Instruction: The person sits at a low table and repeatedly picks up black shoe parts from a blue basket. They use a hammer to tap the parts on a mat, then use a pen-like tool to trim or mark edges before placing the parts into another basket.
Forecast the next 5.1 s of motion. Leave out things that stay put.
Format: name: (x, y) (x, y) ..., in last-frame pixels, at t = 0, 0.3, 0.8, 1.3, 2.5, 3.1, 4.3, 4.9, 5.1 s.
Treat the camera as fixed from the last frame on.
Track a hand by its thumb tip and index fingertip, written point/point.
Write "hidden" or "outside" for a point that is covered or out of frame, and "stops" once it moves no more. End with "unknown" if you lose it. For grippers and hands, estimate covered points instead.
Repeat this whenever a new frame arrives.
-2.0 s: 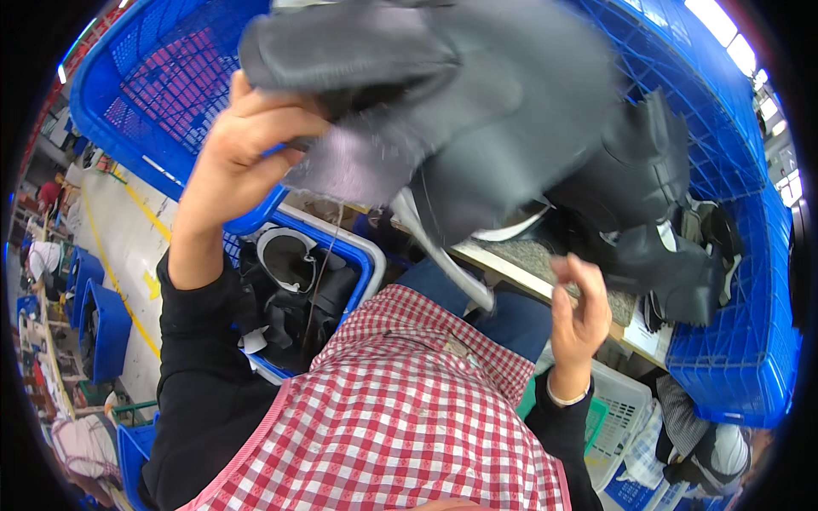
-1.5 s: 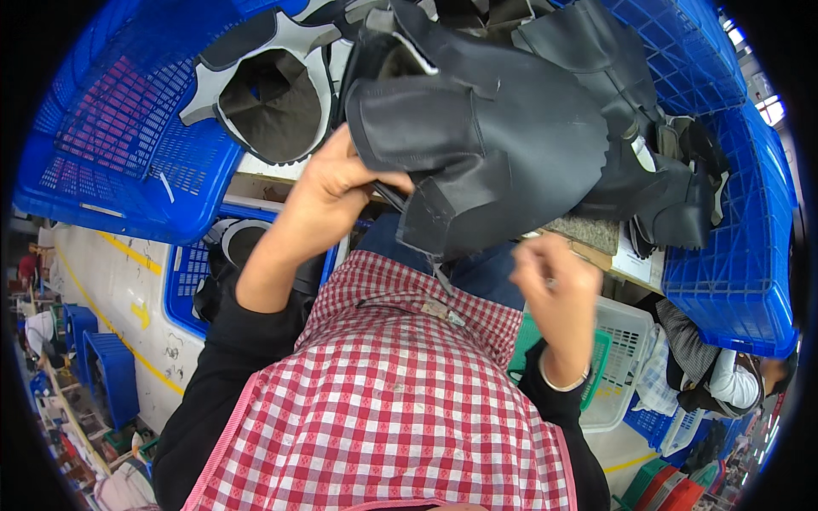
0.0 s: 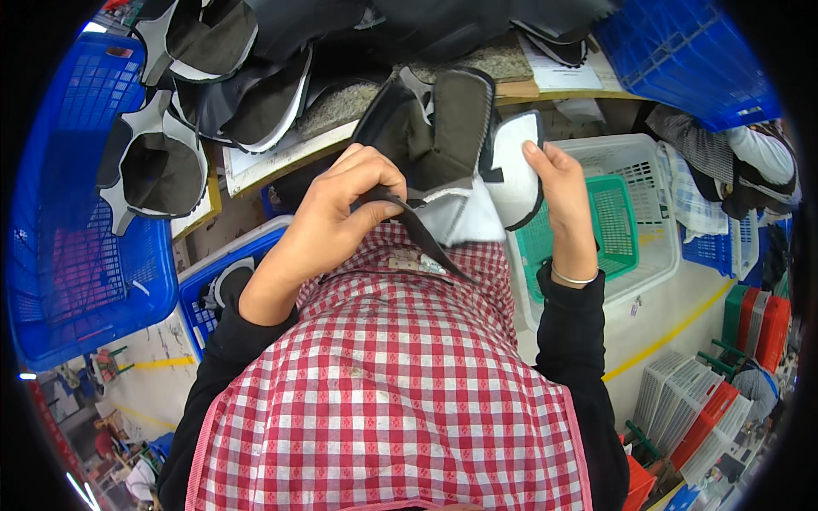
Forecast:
black leather shoe upper: (441, 160) (438, 142) (406, 185) (400, 186) (422, 68) (473, 124) (377, 177) (389, 198) (387, 197)
left hand: (386, 213)/(394, 198) (373, 208)/(383, 189) (376, 243)/(388, 215) (373, 257)/(377, 231) (496, 164)/(539, 138) (437, 175)/(444, 172) (321, 195)/(353, 213) (338, 196)/(350, 189) (352, 177)/(362, 178)
right hand: (526, 144)/(528, 144) (450, 209)/(442, 171) (431, 235)/(425, 222) (436, 238)/(431, 225) (540, 132)/(525, 106) (486, 155)/(495, 173) (407, 240)/(408, 235) (425, 229)/(413, 225) (423, 231)/(413, 226)

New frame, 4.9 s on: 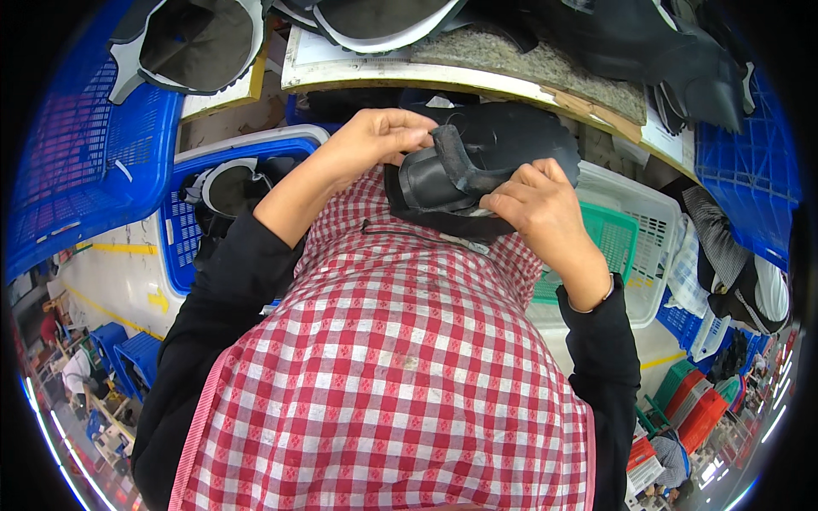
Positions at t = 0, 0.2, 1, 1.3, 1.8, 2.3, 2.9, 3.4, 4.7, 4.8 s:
left hand: (424, 136)/(431, 131) (452, 124)/(452, 128) (348, 135)/(361, 121) (398, 160)/(405, 157) (313, 130)/(323, 127) (397, 144)/(413, 143) (383, 184)/(386, 176) (256, 151)/(255, 145) (460, 142)/(460, 142) (408, 65)/(412, 61)
right hand: (506, 212)/(495, 203) (504, 214)/(495, 204) (500, 210)/(492, 203) (502, 214)/(493, 207) (494, 212)/(490, 208) (492, 217)/(488, 208) (485, 231)/(484, 222) (489, 225)/(493, 222) (483, 202)/(490, 206) (482, 206)/(491, 208)

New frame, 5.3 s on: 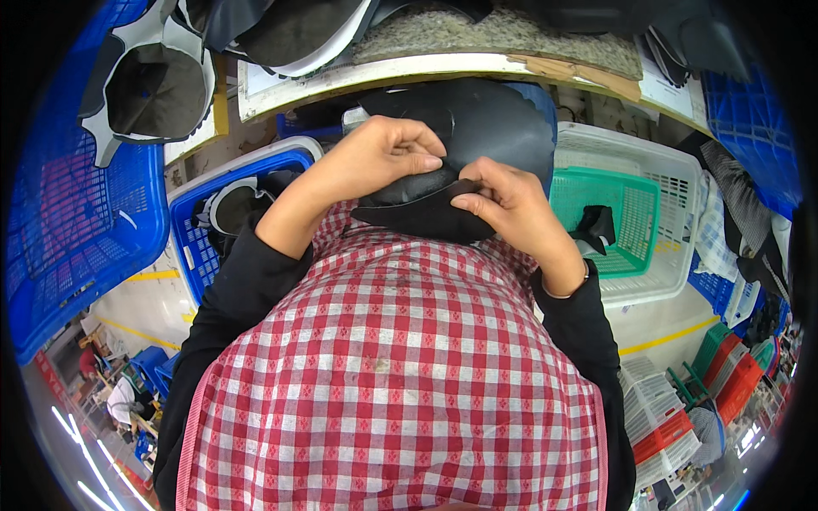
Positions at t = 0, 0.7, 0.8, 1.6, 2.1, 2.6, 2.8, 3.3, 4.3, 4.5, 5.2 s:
black leather shoe upper: (454, 156) (457, 155) (456, 154) (456, 156) (458, 154) (429, 192) (454, 203) (464, 198) (456, 193) (462, 182) (460, 177)
left hand: (431, 160)/(438, 152) (429, 173)/(434, 167) (432, 174)/(439, 167) (430, 177)/(441, 169) (441, 180)/(444, 173) (422, 169)/(430, 162) (439, 190)/(445, 181) (443, 174)/(462, 165) (445, 165)/(455, 156) (435, 184)/(438, 151) (439, 182)/(431, 148)
right hand: (458, 204)/(463, 184) (449, 197)/(464, 185) (454, 193)/(466, 191) (454, 184)/(466, 193) (448, 187)/(463, 188) (423, 183)/(441, 158) (468, 211)/(493, 205) (483, 211)/(481, 195) (465, 200)/(471, 189) (472, 200)/(479, 189) (452, 193)/(473, 171)

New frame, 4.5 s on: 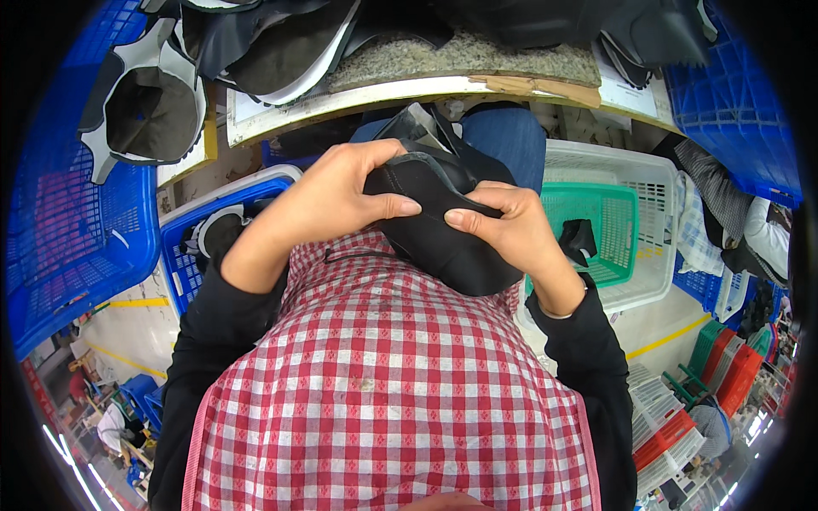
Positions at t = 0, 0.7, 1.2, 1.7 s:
left hand: (411, 208)/(413, 176) (415, 206)/(406, 173) (430, 195)/(424, 178) (427, 185)/(423, 185)
right hand: (448, 221)/(454, 210) (427, 215)/(448, 193) (429, 218)/(442, 197) (433, 231)/(454, 213)

